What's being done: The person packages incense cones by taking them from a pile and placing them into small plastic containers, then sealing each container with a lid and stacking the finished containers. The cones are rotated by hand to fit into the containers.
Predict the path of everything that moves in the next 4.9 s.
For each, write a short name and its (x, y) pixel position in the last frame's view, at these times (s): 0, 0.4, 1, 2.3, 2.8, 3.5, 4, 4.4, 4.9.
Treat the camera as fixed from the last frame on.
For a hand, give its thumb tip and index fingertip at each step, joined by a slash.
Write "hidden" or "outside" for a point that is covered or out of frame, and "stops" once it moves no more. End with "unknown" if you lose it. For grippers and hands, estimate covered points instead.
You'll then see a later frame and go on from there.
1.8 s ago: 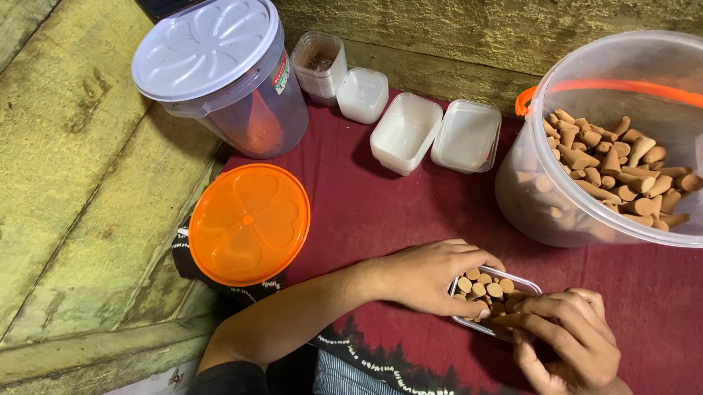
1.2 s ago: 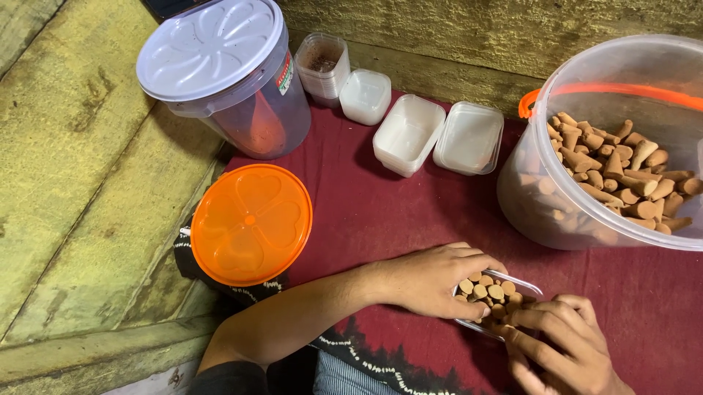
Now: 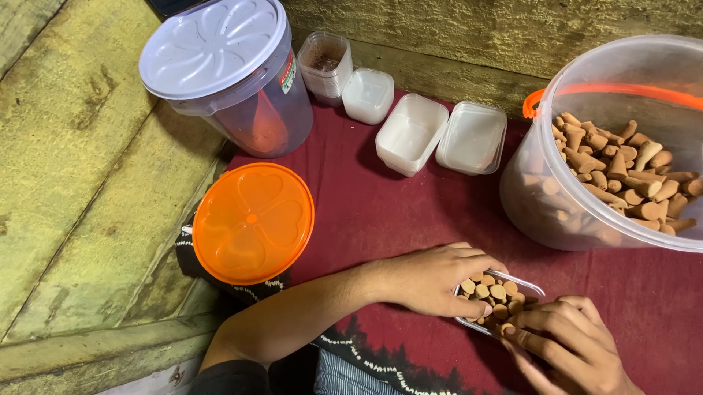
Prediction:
brown incense cone: (507, 329) (511, 329) (526, 319) (510, 312) (510, 306) (519, 309) hidden hidden hidden
brown incense cone: hidden hidden hidden hidden hidden (542, 302) (516, 304) (510, 303) (501, 308)
left hand: (486, 310)/(505, 275) (485, 308)/(506, 274) (485, 309)/(507, 276) (498, 292)/(509, 276) (498, 290)/(508, 279) (492, 299)/(504, 275) (488, 300)/(505, 273) (485, 285)/(509, 272) (488, 283)/(501, 266)
right hand: (502, 343)/(509, 333) (513, 344)/(515, 337) (523, 327)/(529, 323) (511, 323)/(516, 316) (503, 314)/(521, 318) (547, 311)/(558, 314) (519, 315)/(524, 315) (514, 316)/(517, 313) (512, 322)/(517, 320)

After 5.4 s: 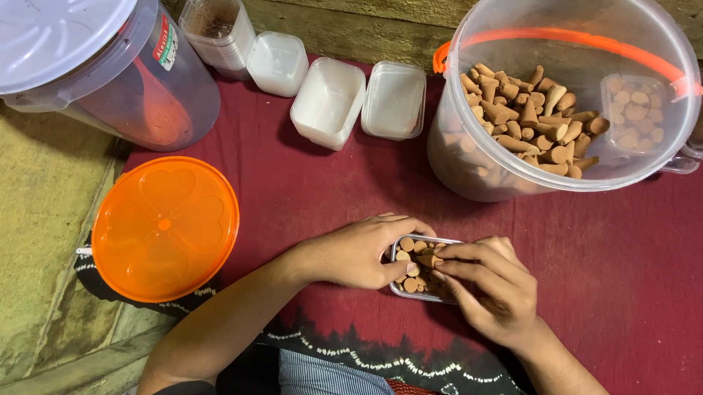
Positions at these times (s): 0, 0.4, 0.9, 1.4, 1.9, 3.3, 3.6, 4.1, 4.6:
left hand: (405, 266)/(432, 239) (401, 267)/(437, 235) (403, 260)/(434, 232) (421, 264)/(433, 239) (421, 264)/(439, 242) (421, 247)/(434, 240) (421, 240)/(432, 239) (378, 155)/(386, 132) (380, 152)/(387, 153)
right hand: (438, 274)/(439, 269) (424, 274)/(420, 262) (420, 273)/(418, 259) (450, 260)/(454, 235) (447, 260)/(443, 244) (441, 261)/(442, 244) (444, 261)/(441, 245) (454, 253)/(442, 243) (459, 255)/(445, 243)

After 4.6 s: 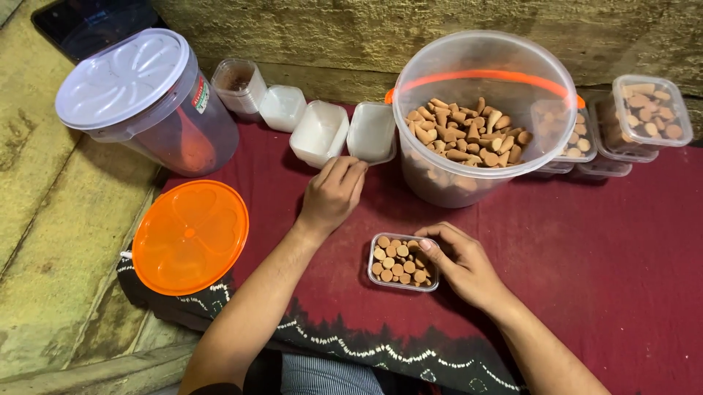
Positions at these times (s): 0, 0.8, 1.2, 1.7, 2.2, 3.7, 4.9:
clear rectangular plastic lid: (371, 133) (405, 226) (412, 245) (412, 263) (407, 262) stops
left hand: (359, 166)/(365, 166) (372, 221)/(376, 185) (387, 226)/(391, 213) (397, 236)/(397, 234) (388, 231)/(396, 235) (405, 238)/(407, 206) (404, 248)/(409, 209)
right hand: (422, 243)/(414, 236) (417, 261)/(452, 214) (420, 278)/(435, 244) (427, 299)/(421, 255) (406, 296)/(405, 248) (402, 293)/(411, 241) (411, 283)/(409, 232)

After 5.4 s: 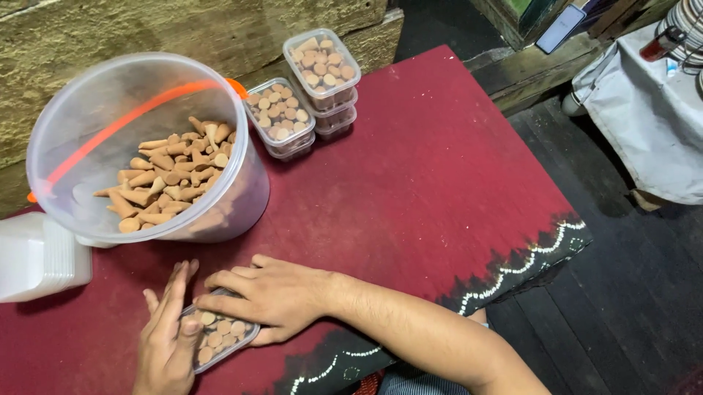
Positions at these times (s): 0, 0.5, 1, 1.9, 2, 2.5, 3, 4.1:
clear plastic container of incense cones: (218, 330) (229, 301) (308, 123) (285, 106) (284, 106) (282, 99) (276, 86) (271, 89)
clear rectangular plastic lid: (216, 328) (229, 296) (308, 119) (285, 102) (284, 102) (281, 94) (275, 81) (269, 83)
left hand: (192, 320)/(185, 263) (149, 335)/(166, 290) (178, 318)/(178, 291) (198, 310)/(186, 287) (197, 311)/(187, 286) (201, 310)/(188, 286) (202, 310)/(186, 284) (197, 310)/(181, 285)
right hand: (240, 341)/(200, 303) (267, 315)/(237, 270) (298, 160)/(338, 135) (303, 146)/(300, 124) (302, 146)/(301, 124) (292, 154)/(297, 122) (287, 164)/(291, 119) (292, 160)/(303, 113)

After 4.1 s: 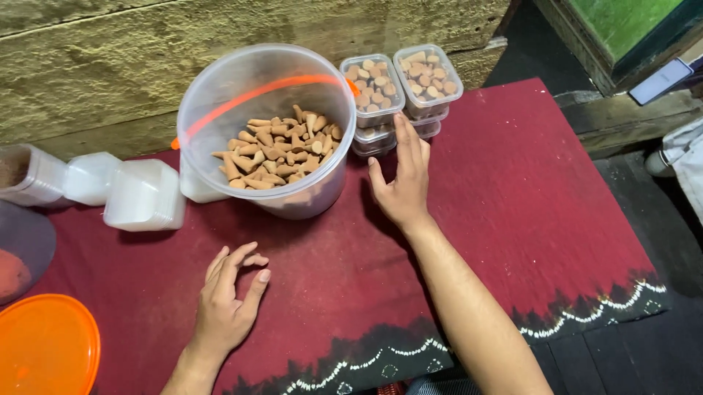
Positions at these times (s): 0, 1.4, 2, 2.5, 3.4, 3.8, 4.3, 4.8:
empty clear rectangular plastic container: (141, 194) (124, 175) (241, 277) (332, 266) (342, 249) stops
left hand: (264, 274)/(255, 248) (143, 184)/(101, 179) (255, 313)/(209, 274) (330, 301)/(323, 253) (337, 278)/(330, 228) stops
right hand: (373, 158)/(396, 116) (379, 163)/(382, 147) (378, 166)/(379, 151) (367, 179)/(366, 167) (370, 175)/(371, 167) stops

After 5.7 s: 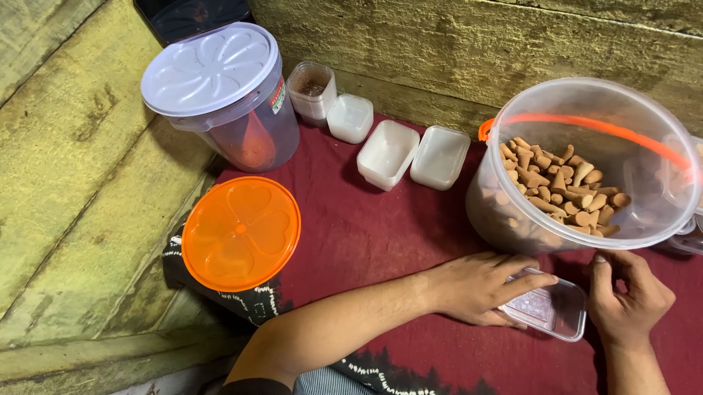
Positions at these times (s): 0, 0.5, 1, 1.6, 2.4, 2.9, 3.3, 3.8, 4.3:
left hand: (519, 325)/(553, 280) (521, 326)/(554, 280) (522, 321)/(552, 273) (514, 323)/(550, 272) (503, 323)/(535, 272) (507, 329)/(535, 273) stops
right hand: (605, 253)/(607, 250) (608, 258)/(608, 255) (607, 268)/(608, 266) (613, 265)/(619, 260) outside (554, 219)/(540, 138) (566, 225)/(512, 164) (533, 218)/(501, 163) (532, 222)/(506, 170)

